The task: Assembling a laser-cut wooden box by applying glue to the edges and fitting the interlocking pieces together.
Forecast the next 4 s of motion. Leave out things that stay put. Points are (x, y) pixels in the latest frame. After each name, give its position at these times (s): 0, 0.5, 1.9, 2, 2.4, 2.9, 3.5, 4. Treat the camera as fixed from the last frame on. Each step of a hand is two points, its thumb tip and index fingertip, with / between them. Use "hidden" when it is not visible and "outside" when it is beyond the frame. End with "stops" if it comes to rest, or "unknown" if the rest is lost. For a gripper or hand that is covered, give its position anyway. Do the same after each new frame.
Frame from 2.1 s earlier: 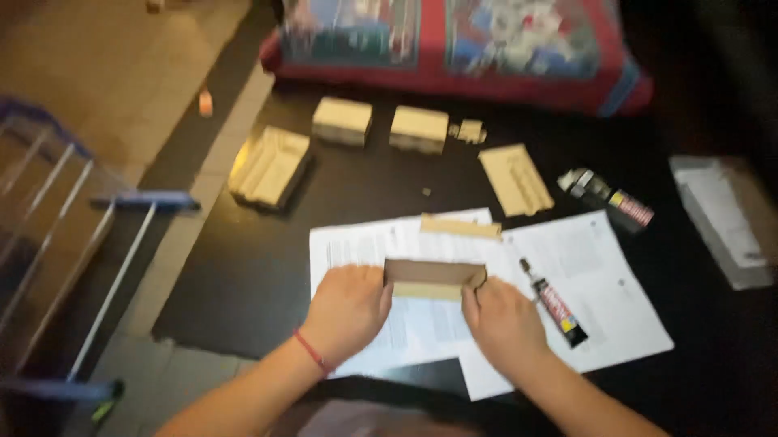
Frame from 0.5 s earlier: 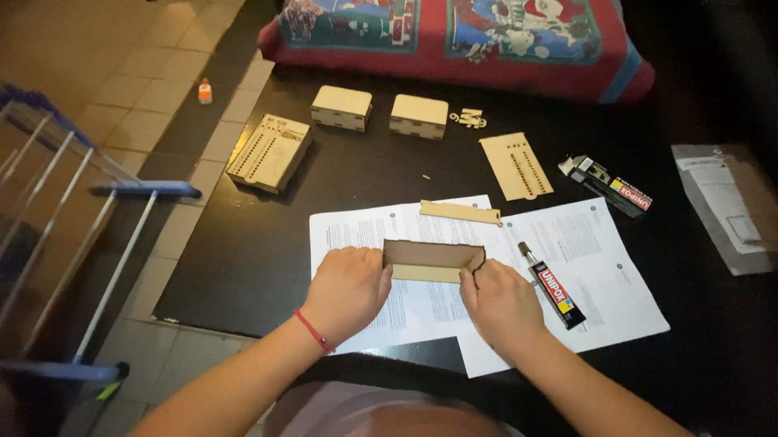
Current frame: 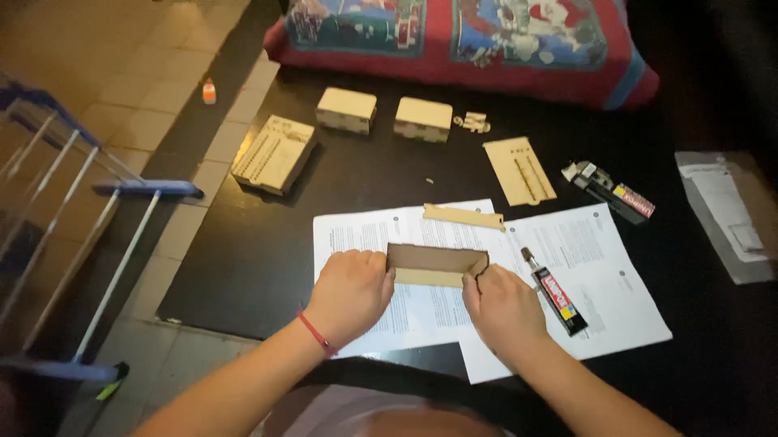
left hand: (387, 271)/(373, 277) (389, 273)/(373, 273) (422, 264)/(425, 232) (424, 259)/(426, 236) (420, 251)/(426, 238) (421, 247)/(426, 239) (408, 267)/(415, 214) (396, 262)/(413, 226)
right hand: (471, 272)/(485, 300) (470, 270)/(486, 298) (455, 260)/(468, 235) (443, 252)/(455, 240) (459, 246)/(451, 246) (455, 244)/(450, 244) (464, 255)/(454, 247) (526, 269)/(516, 231)

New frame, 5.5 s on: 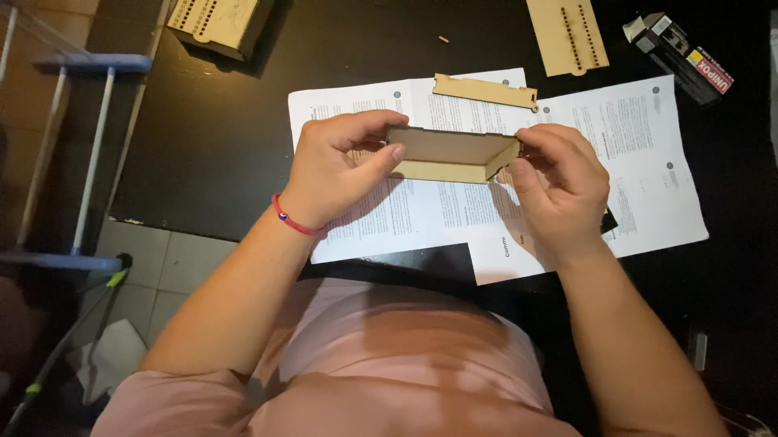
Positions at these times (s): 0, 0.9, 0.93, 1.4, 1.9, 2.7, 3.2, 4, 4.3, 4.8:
narrow notched wooden strip: (485, 91) (485, 91) (485, 91) (485, 91) (485, 91) (669, 71) (654, 212) (518, 302) (520, 304) (521, 316)
left hand: (398, 151)/(401, 124) (403, 152)/(405, 129) (403, 152)/(405, 129) (404, 154)/(406, 127) (372, 131)/(390, 105) (336, 136)/(359, 108) (341, 221)/(337, 224) (425, 308)/(420, 310) (420, 304)/(426, 301) (426, 302)/(436, 294)
right hand: (520, 155)/(524, 131) (519, 155)/(523, 133) (518, 155)/(523, 133) (532, 156)/(538, 131) (538, 107)/(525, 84) (602, 103)/(636, 65) (616, 216)/(626, 195) (499, 307)/(495, 309) (503, 310)/(499, 312) (502, 315)/(494, 329)

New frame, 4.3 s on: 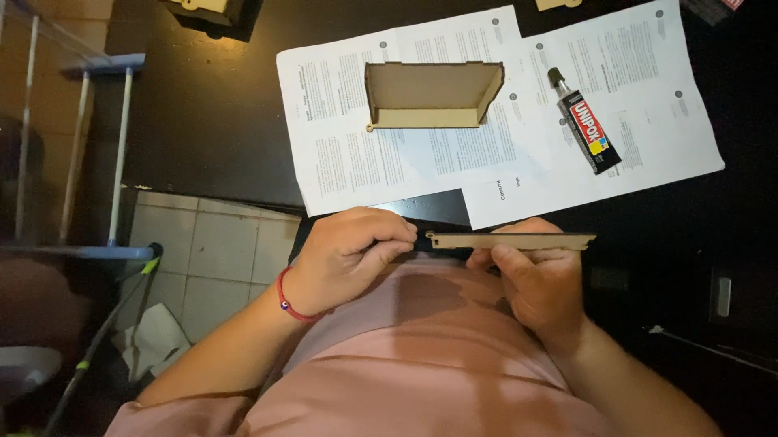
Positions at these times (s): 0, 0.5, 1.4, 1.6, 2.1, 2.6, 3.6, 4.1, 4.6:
narrow notched wooden strip: (512, 240) (511, 249) (466, 227) (464, 224) (459, 224) (461, 217) (442, 183) (430, 204) (433, 211)
left hand: (408, 242)/(413, 239) (413, 238)/(423, 231) (403, 243)/(394, 203) (396, 238)/(382, 194) (394, 238)/(384, 196) (390, 236)/(378, 197) (359, 185)/(362, 187) stops
right hand: (496, 249)/(492, 252) (493, 252)/(486, 266) (549, 230)/(555, 210) (548, 231)/(568, 197) (541, 224)/(548, 206) (542, 236)/(567, 205) (533, 170)/(537, 175) (521, 171)/(532, 191) (524, 182)/(532, 199)

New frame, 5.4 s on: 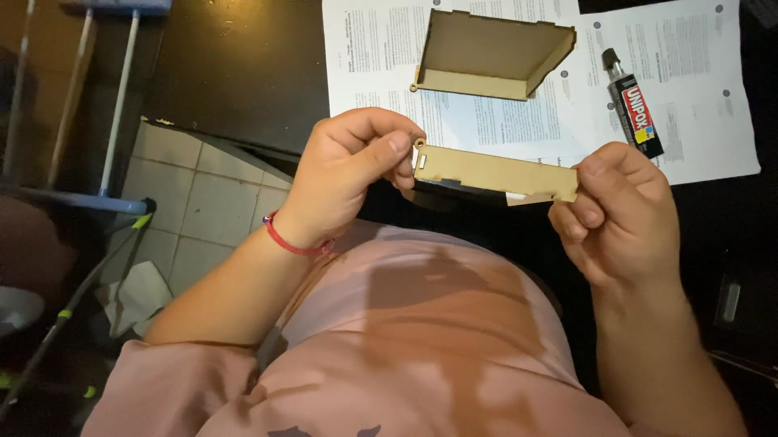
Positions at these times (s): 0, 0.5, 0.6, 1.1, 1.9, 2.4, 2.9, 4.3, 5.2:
narrow notched wooden strip: (496, 172) (496, 173) (495, 172) (492, 175) (504, 58) (499, 31) (505, 44) (500, 47) (498, 61)
left hand: (405, 139)/(418, 138) (411, 144)/(421, 135) (412, 144)/(426, 129) (413, 154)/(426, 140) (412, 62)/(419, 55) (408, 39)/(415, 34) (408, 48)/(413, 46) (410, 53)/(414, 47) (410, 67)/(414, 56)
right hand: (587, 157)/(595, 184) (584, 158)/(592, 181) (584, 159)/(591, 182) (578, 161)/(584, 181) (564, 89)/(579, 79) (562, 57)/(567, 58) (572, 63)/(577, 73) (565, 70)/(572, 70) (572, 70)/(571, 82)

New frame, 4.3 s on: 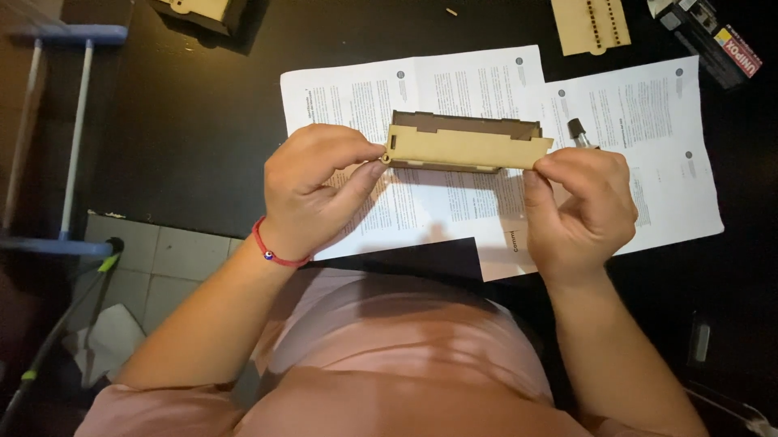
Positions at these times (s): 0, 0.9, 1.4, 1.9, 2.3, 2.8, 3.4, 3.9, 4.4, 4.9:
narrow notched wooden strip: (468, 148) (467, 171) (470, 177) (469, 173) (467, 171) (455, 196) (460, 192) (454, 249) (386, 244) (401, 248)
Unipox glue tube: (606, 195) (606, 195) (606, 195) (606, 195) (606, 195) (606, 195) (606, 195) (606, 195) (606, 195) (626, 221)
small black glue cap: (575, 127) (575, 127) (575, 127) (575, 127) (575, 127) (575, 127) (575, 127) (575, 127) (575, 127) (599, 163)
left hand: (376, 159)/(380, 154) (377, 179)/(381, 171) (379, 184)/(382, 177) (378, 184)/(383, 175) (374, 181)/(379, 173) (375, 187)/(376, 177) (380, 184)/(383, 167) (406, 294)/(414, 228) (350, 226)/(381, 184) (365, 213)/(409, 184)
right hand: (534, 162)/(542, 168) (541, 174)/(541, 188) (544, 177)/(544, 192) (538, 176)/(542, 191) (534, 176)/(538, 195) (527, 189)/(537, 196) (531, 179)/(538, 181) (528, 229)/(533, 230) (606, 195)/(630, 163) (644, 216)/(638, 178)

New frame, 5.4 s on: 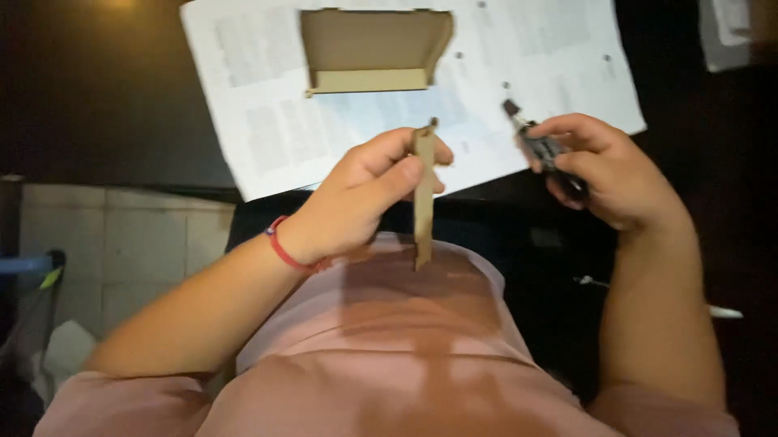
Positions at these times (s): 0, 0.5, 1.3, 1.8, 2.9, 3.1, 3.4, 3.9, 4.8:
narrow notched wooden strip: (424, 197) (522, 140) (535, 105) (511, 113) (256, 95) (261, 98) (271, 98) (281, 96) (283, 97)
Unipox glue tube: (553, 161) (579, 167) (635, 162) (647, 141) (447, 62) (398, 40) (387, 33) stops
small black glue cap: (511, 108) (531, 117) hidden hidden hidden (514, 69) stops
left hand: (417, 157)/(444, 150) (535, 89)/(539, 111) (552, 55)/(554, 72) (512, 85)/(527, 65) (212, 68)/(246, 41) (217, 71)/(245, 48) (231, 76)/(257, 52) (241, 71)/(266, 48) (242, 72)/(266, 52)
right hand: (556, 165)/(534, 135) (576, 171)/(549, 143) (647, 179)/(625, 139) (655, 211)/(655, 111) (443, 60)/(438, 50) (399, 31)/(376, 26) (377, 21)/(358, 19) (380, 22)/(356, 18) (376, 21)/(351, 23)

